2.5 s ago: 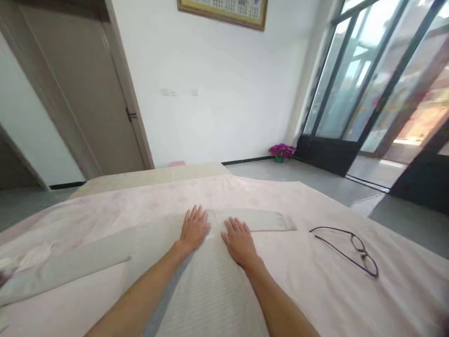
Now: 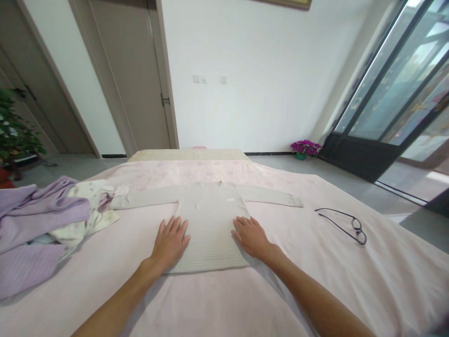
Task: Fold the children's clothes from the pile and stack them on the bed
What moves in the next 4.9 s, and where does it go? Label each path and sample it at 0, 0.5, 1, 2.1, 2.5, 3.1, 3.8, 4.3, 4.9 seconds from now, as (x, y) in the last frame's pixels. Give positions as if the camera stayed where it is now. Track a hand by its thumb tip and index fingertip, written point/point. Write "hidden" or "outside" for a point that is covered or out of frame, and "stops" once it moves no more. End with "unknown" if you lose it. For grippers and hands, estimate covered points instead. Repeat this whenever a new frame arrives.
left hand: (187, 235)/(187, 223) (200, 212)/(195, 201) (198, 212)/(194, 201) (198, 213)/(194, 202) (198, 212)/(194, 201) (198, 210)/(195, 201) (154, 198)/(148, 193) (122, 201)/(118, 199) (176, 194)/(174, 188)
right hand: (234, 231)/(232, 223) (214, 213)/(216, 201) (212, 201)/(215, 192) (286, 196)/(293, 191) (271, 189)/(277, 185) (224, 187)/(230, 180) (215, 200)/(221, 190) stops

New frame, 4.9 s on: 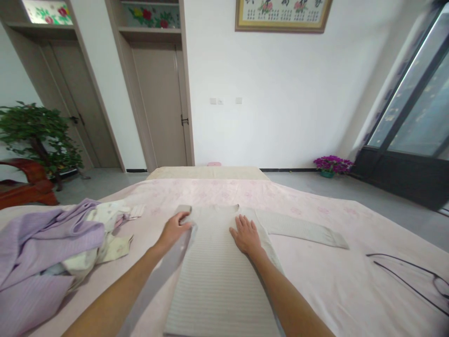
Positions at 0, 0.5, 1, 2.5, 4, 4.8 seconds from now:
light grey ribbed long-sleeve shirt: (222, 258) (222, 260) (223, 264) (238, 256) (241, 262) (239, 260)
left hand: (189, 223)/(187, 214) (175, 287)/(171, 288) (180, 294)/(181, 292) (213, 216)/(216, 205) (222, 234)/(217, 223) (230, 303)/(233, 274)
right hand: (232, 229)/(237, 218) (224, 227)/(227, 230) (225, 202)/(225, 202) (217, 288)/(213, 290) outside/(220, 336) (337, 242)/(342, 240)

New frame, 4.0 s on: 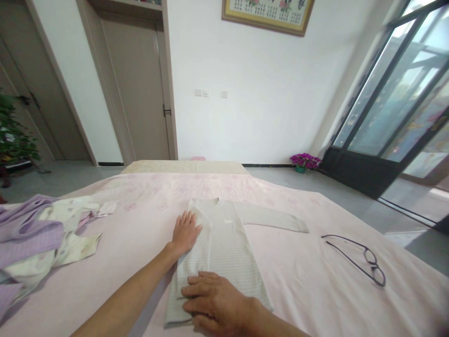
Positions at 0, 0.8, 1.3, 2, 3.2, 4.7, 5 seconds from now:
light grey ribbed long-sleeve shirt: (217, 251) (219, 250) (220, 255) (212, 257) (207, 242) stops
left hand: (200, 226)/(195, 216) (202, 289)/(208, 262) (201, 217)/(204, 214) (197, 183)/(195, 182) (230, 265)/(235, 265) (238, 289)/(234, 283) (223, 243)/(217, 226)
right hand: (192, 329)/(190, 320) (300, 227)/(304, 225) (235, 214)/(233, 199) (242, 267)/(236, 248) (228, 199)/(227, 200) (222, 211)/(224, 203) (223, 209)/(224, 202)

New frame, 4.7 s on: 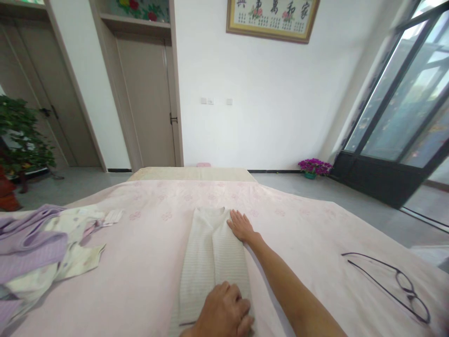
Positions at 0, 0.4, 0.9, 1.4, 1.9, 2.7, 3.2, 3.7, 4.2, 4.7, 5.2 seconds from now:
left hand: (249, 317)/(243, 308) (231, 259)/(224, 239) (204, 237)/(207, 228) unknown
right hand: (228, 222)/(231, 212) (229, 220)/(231, 212) (233, 226)/(231, 218) (232, 226)/(231, 218) (242, 225)/(235, 219) (241, 223)/(235, 219) (233, 226)/(231, 219) (233, 225)/(231, 219) (234, 225)/(233, 216) (209, 276)/(209, 252) (210, 286)/(207, 267)

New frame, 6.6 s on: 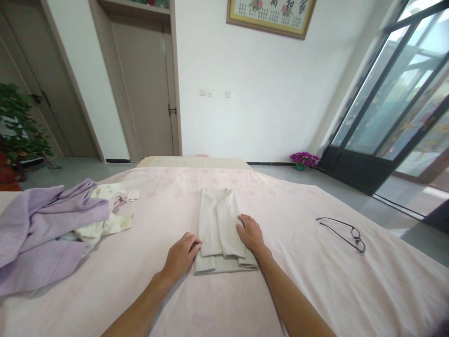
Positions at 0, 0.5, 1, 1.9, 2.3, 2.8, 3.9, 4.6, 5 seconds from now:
left hand: (198, 245)/(201, 246) (199, 243)/(201, 245) (201, 223)/(205, 220) (212, 201)/(207, 193) (229, 223)/(232, 211) (230, 235)/(232, 224) (218, 282)/(228, 258) (185, 264)/(192, 254) (196, 256)/(206, 249)
right hand: (240, 225)/(239, 217) (241, 225)/(239, 217) (241, 224)/(239, 216) (242, 225)/(240, 216) (241, 225)/(239, 216) (244, 222)/(244, 212) (236, 234)/(236, 221) (255, 243)/(246, 234) (253, 247)/(242, 243)

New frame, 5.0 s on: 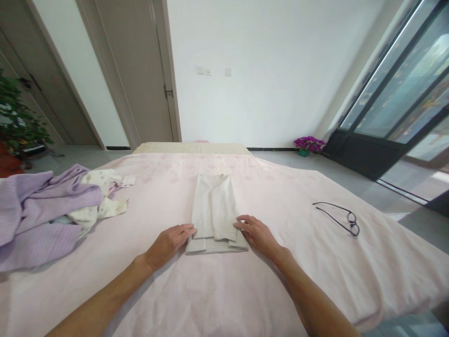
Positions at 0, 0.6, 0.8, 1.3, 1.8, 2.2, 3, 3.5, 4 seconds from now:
left hand: (187, 237)/(197, 232) (191, 232)/(201, 226) (191, 231)/(200, 227) (192, 237)/(192, 245) (190, 216)/(187, 224) (189, 216)/(187, 220) (189, 220)/(193, 212) stops
right hand: (244, 230)/(233, 226) (238, 230)/(230, 222) (238, 232)/(230, 224) (239, 238)/(233, 240) (235, 211)/(235, 217) (236, 209)/(237, 208) (236, 210)/(236, 207) (239, 211)/(237, 206) (237, 209)/(238, 210)

